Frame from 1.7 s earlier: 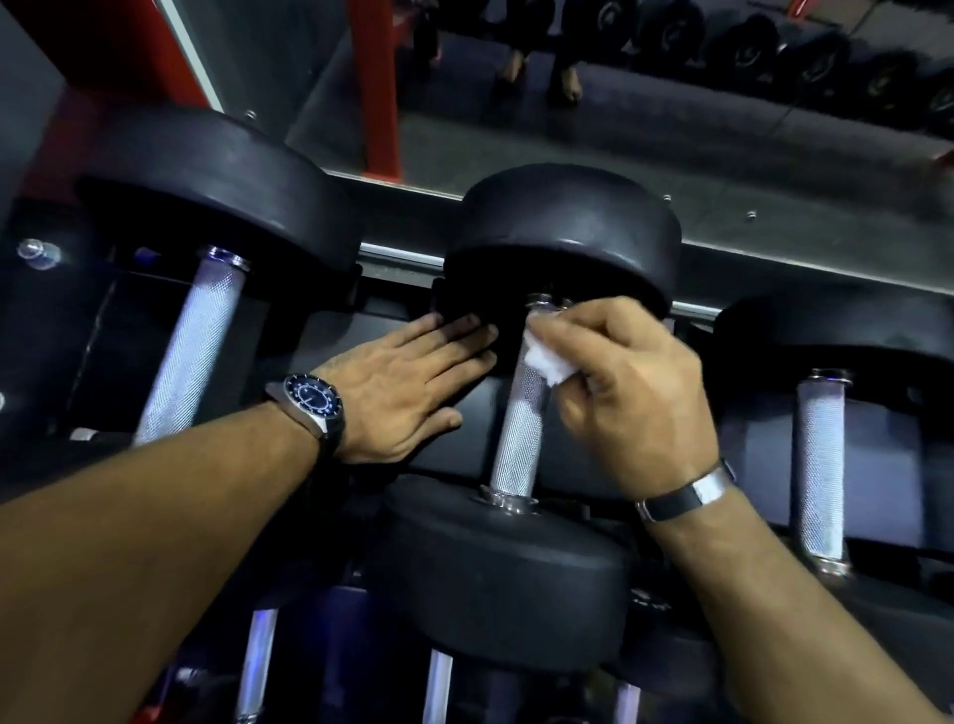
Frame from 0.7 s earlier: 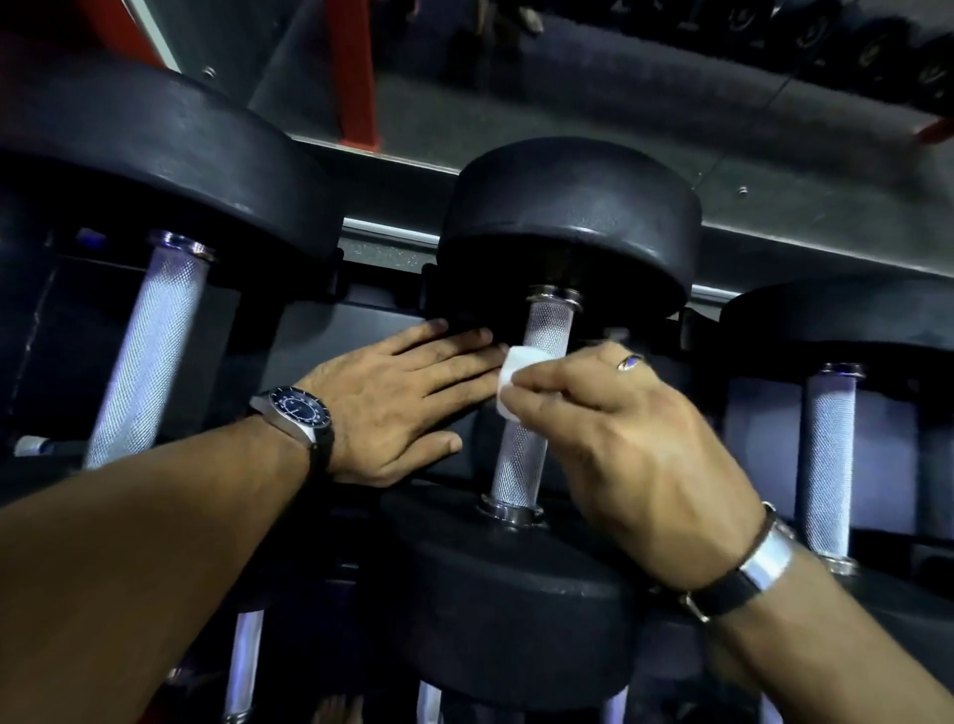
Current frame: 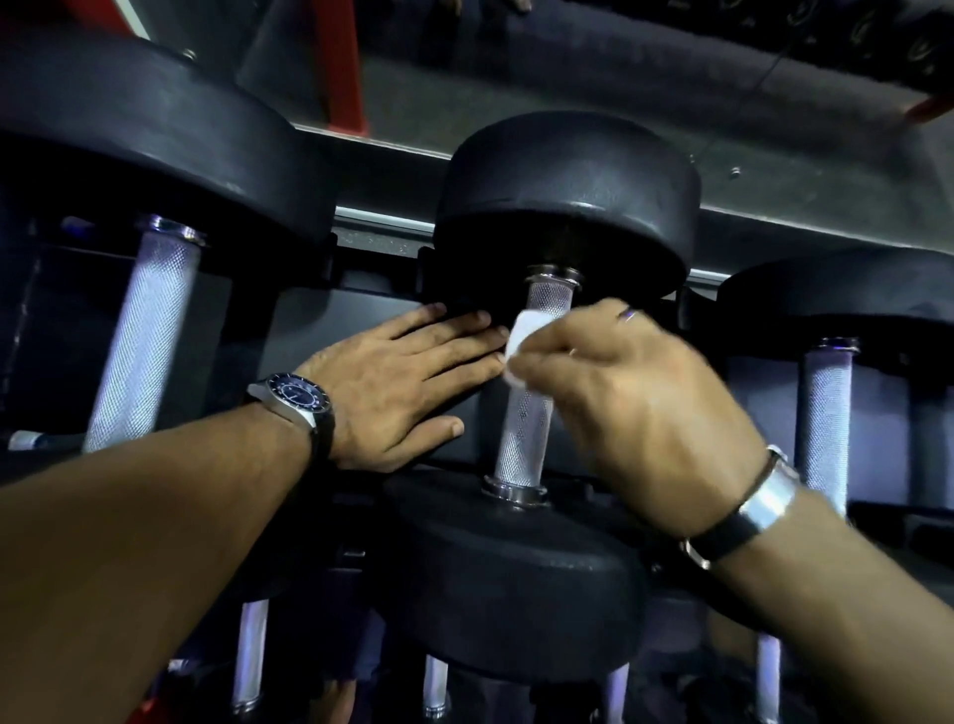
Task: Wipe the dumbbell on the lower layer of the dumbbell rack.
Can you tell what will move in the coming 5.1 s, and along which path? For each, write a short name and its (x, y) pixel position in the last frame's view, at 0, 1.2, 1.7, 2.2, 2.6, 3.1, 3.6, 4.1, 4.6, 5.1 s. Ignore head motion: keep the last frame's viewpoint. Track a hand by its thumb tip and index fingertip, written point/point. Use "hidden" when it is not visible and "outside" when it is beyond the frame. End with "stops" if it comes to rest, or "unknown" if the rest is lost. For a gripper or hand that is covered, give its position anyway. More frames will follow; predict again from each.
small white wipe: (528, 337) (512, 467) (568, 348) (567, 327) (565, 372) (561, 405) (563, 361) (553, 453) (505, 366) (505, 364)
right hand: (544, 384)/(521, 381) (518, 492)/(527, 494) (563, 352)/(567, 312) (567, 319)/(563, 310) (555, 365)/(559, 361) (550, 405)/(542, 384) (559, 345)/(568, 351) (538, 467)/(551, 453) (535, 381)/(512, 343) (534, 381)/(511, 346)

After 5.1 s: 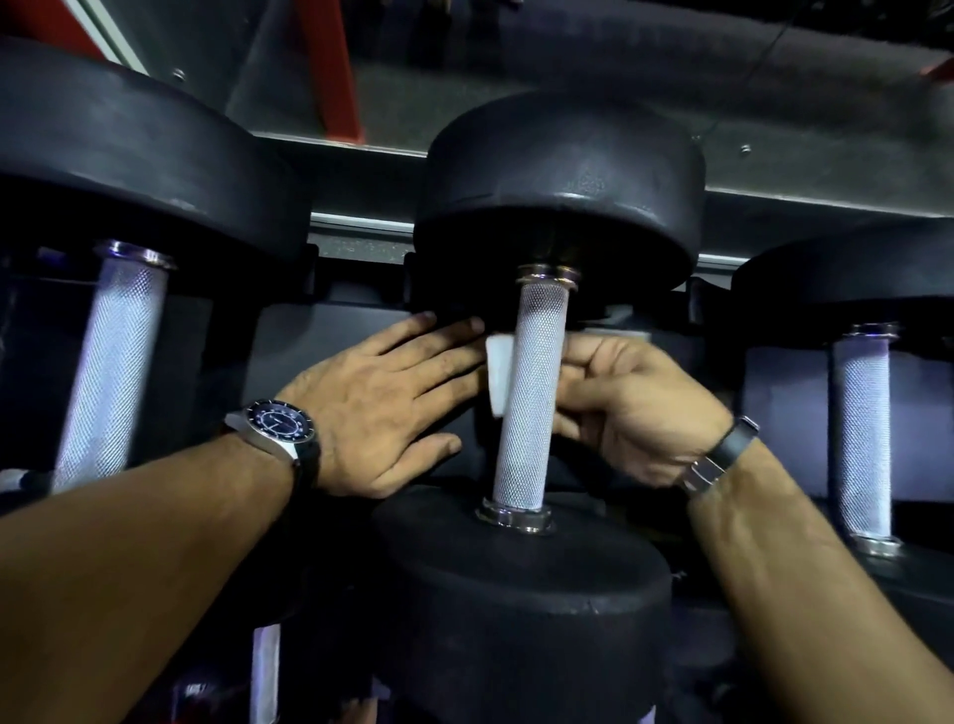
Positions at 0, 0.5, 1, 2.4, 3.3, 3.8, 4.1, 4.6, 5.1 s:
small white wipe: (499, 373) (489, 420) (502, 335) hidden hidden hidden (406, 487) (427, 372) (71, 303)
left hand: (458, 426)/(479, 353) (456, 428)/(488, 347) (458, 426)/(476, 350) (428, 435)/(480, 358) (431, 436)/(480, 355) (432, 438)/(480, 357) (428, 436)/(480, 361) (426, 443)/(483, 361) (36, 345)/(80, 332)
right hand: (532, 390)/(505, 353) (521, 439)/(497, 415) (535, 359)/(505, 314) (485, 336)/(518, 355) (472, 420)/(510, 441) (451, 421)/(510, 445) (420, 466)/(400, 482) (478, 427)/(399, 329) (84, 316)/(62, 317)

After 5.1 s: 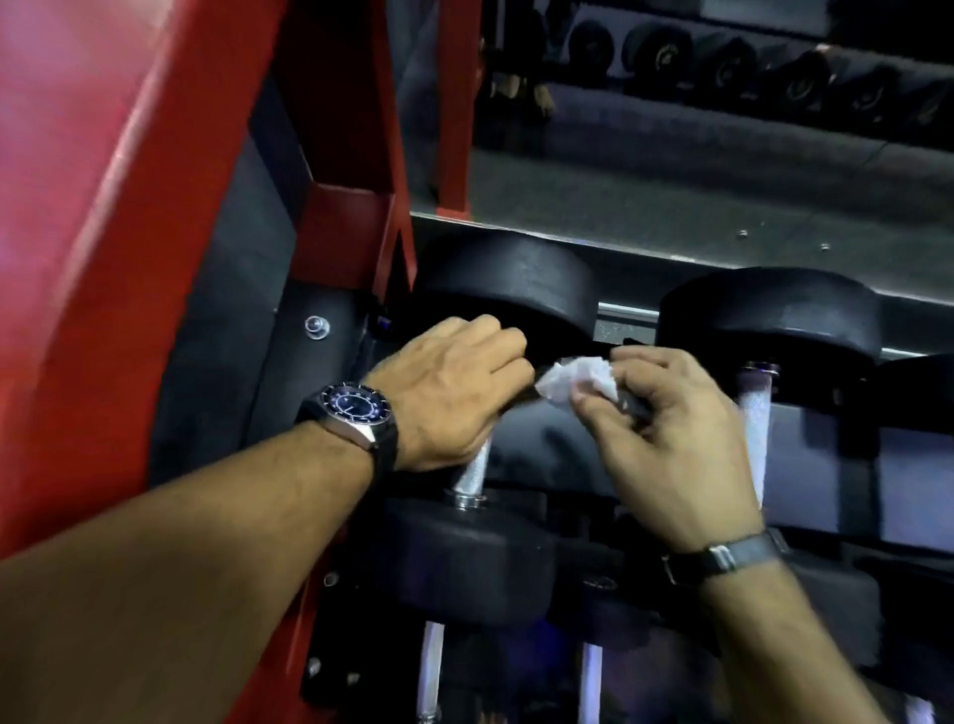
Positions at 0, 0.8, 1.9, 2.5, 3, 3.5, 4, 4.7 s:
small white wipe: (575, 379) (481, 367) (473, 395) (479, 353) (458, 451) (502, 374) (509, 381) (494, 389)
left hand: (500, 395)/(499, 387) (437, 429)/(426, 371) (435, 414)/(429, 359) stops
right hand: (576, 386)/(574, 386) (481, 385)/(478, 376) (472, 427)/(465, 400) (481, 371)/(471, 364) (465, 465)/(450, 467) (499, 390)/(498, 384) (507, 387)/(499, 374) (482, 415)/(485, 418)

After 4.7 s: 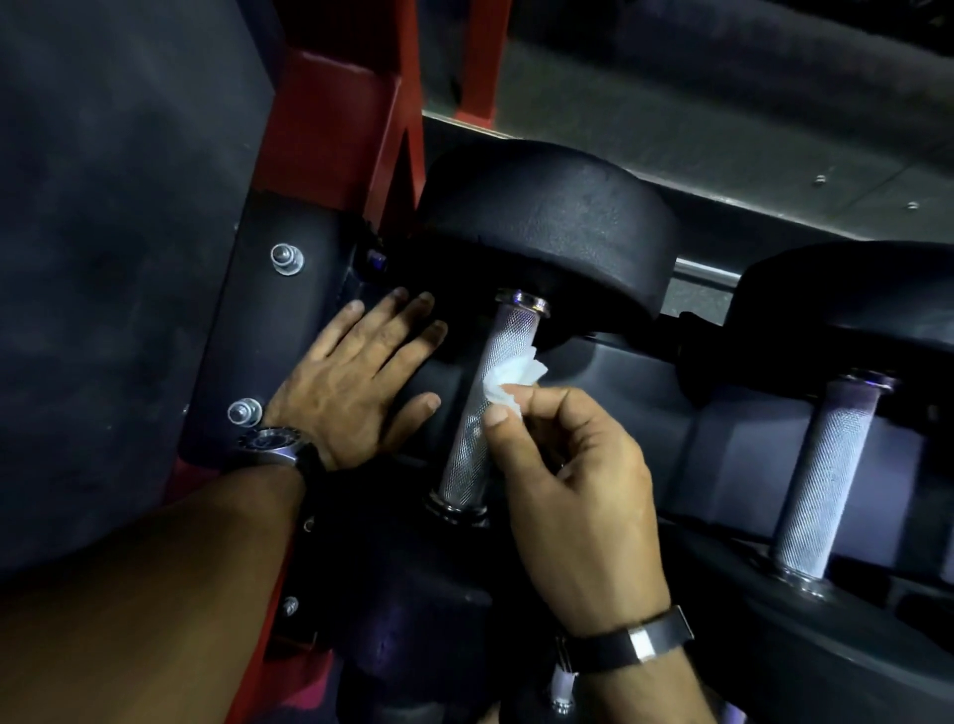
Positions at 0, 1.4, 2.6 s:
small white wipe: (511, 379) (503, 466) (455, 439)
right hand: (491, 412)/(495, 417) (494, 470)/(498, 471) (477, 466)/(446, 428)

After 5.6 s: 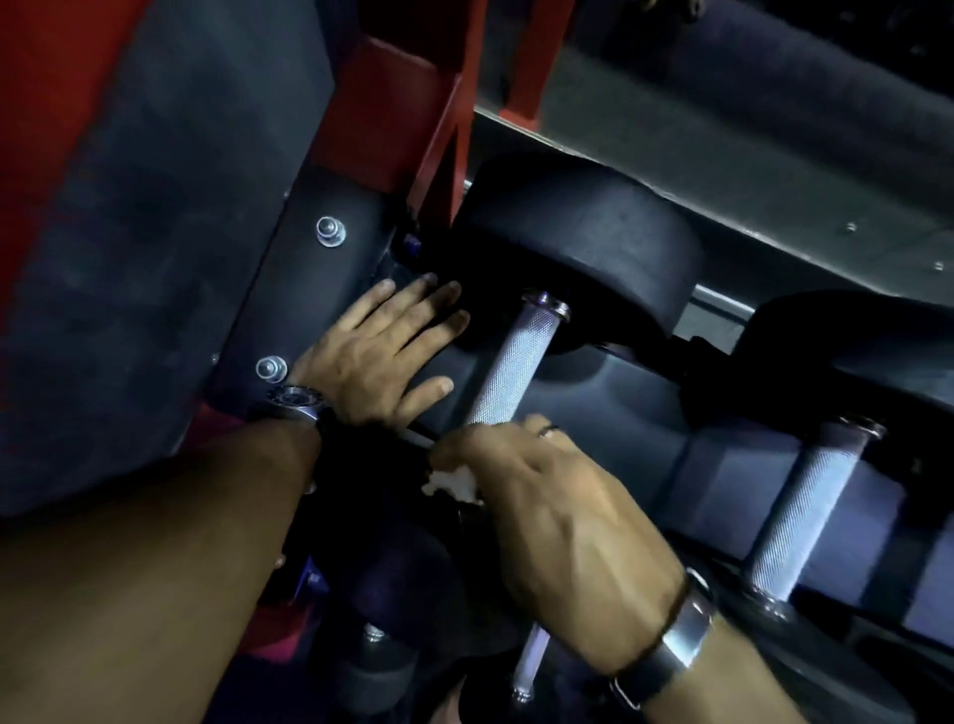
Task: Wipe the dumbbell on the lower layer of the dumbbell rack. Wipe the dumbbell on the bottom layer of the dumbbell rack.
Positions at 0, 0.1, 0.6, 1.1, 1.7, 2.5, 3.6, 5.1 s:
small white wipe: (452, 484) (490, 473) (543, 459) (609, 533) outside (393, 571) (391, 564) (377, 590)
left hand: (449, 369)/(455, 303) (446, 373)/(453, 307) (460, 336)/(455, 322) (463, 493)/(453, 364) (355, 719)/(344, 602) (351, 642)/(359, 593) (336, 680)/(352, 628) (331, 684)/(335, 611)
right hand: (442, 497)/(422, 479) (496, 474)/(505, 460) (547, 494)/(548, 441) (599, 533)/(618, 516) (440, 709)/outside (387, 581)/(396, 566) (390, 575)/(391, 558) (380, 606)/(378, 591)

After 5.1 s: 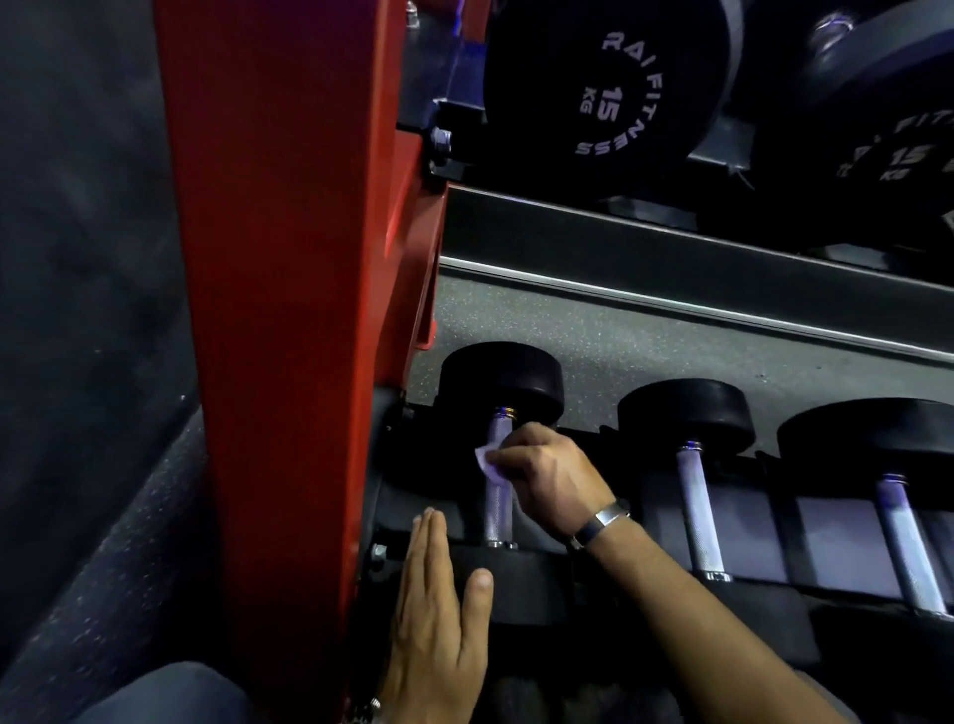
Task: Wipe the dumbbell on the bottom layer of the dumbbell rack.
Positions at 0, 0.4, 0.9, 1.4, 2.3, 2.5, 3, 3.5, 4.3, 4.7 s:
small white wipe: (490, 461) (491, 473) (495, 448) (495, 484) (493, 493) (506, 528) (515, 458) (514, 456) (516, 478) (520, 496)
left hand: (481, 566)/(442, 509) (473, 561)/(453, 500) (469, 554)/(456, 498) (472, 562)/(458, 495) (464, 552)/(458, 496) (463, 553)/(457, 498) (463, 556)/(456, 501) (467, 557)/(459, 499) (466, 557)/(460, 500) (472, 556)/(469, 500)
right hand: (503, 470)/(490, 475) (499, 483)/(489, 476) (501, 460)/(490, 452) (496, 499)/(492, 494) (495, 498)/(494, 492) (511, 540)/(510, 533) (513, 454)/(507, 445) (516, 454)/(509, 448) (508, 466)/(509, 472) (510, 481)/(511, 487)

